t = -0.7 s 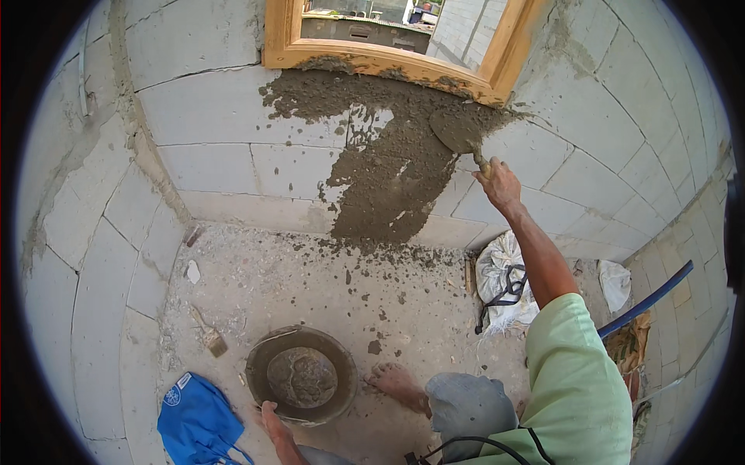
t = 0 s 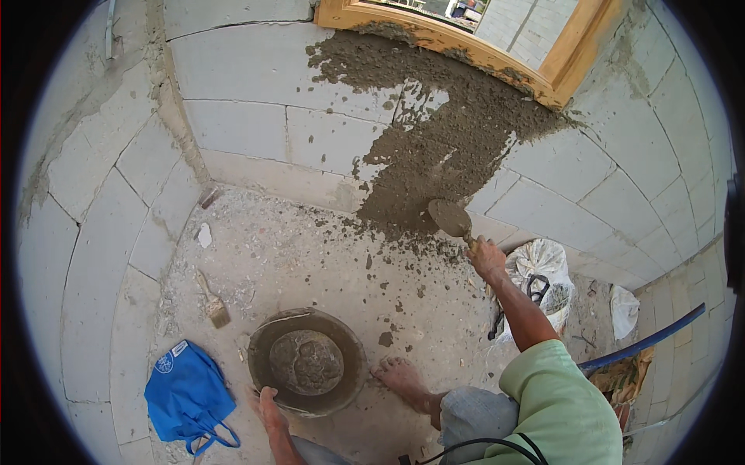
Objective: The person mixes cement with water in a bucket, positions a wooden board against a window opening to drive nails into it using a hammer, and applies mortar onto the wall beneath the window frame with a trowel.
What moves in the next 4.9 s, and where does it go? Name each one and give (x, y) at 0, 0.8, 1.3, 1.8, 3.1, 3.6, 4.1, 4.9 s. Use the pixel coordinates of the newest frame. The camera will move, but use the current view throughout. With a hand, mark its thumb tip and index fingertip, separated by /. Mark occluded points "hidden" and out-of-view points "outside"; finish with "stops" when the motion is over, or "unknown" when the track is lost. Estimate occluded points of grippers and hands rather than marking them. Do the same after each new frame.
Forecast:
trowel with wooden handle: (459, 227) (327, 334) (349, 359) (335, 348) (348, 361) stops
left hand: (270, 393)/(262, 382) (290, 382)/(283, 376) (290, 381)/(283, 378) (292, 382)/(283, 376) (272, 381)/(265, 371) (233, 371)/(236, 369) (239, 375)/(240, 372) (245, 375)/(243, 374)
right hand: (465, 253)/(479, 245) (352, 334)/(345, 324) (378, 356)/(368, 348) (359, 350)/(352, 341) (392, 360)/(394, 335) (562, 427)/(563, 428) (570, 446)/(575, 446) (554, 422)/(557, 419)

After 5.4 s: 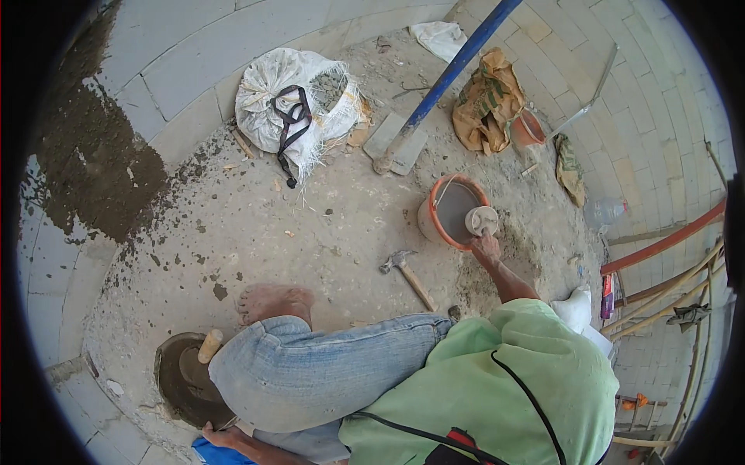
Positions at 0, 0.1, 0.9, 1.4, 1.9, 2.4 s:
small white plastic water scoop: (481, 221) (482, 222) (462, 212) (468, 200) (461, 211) (483, 195)
left hand: (206, 424)/(204, 419) (205, 424)/(203, 420) (204, 421)/(205, 422) (208, 418)/(205, 418) (207, 415)/(207, 416) (210, 410)/(198, 406)
right hand: (474, 238)/(480, 234) (472, 235)/(478, 232) (462, 226)/(465, 220) (461, 214)/(472, 208) (446, 226)/(455, 214) (480, 203)/(489, 204)

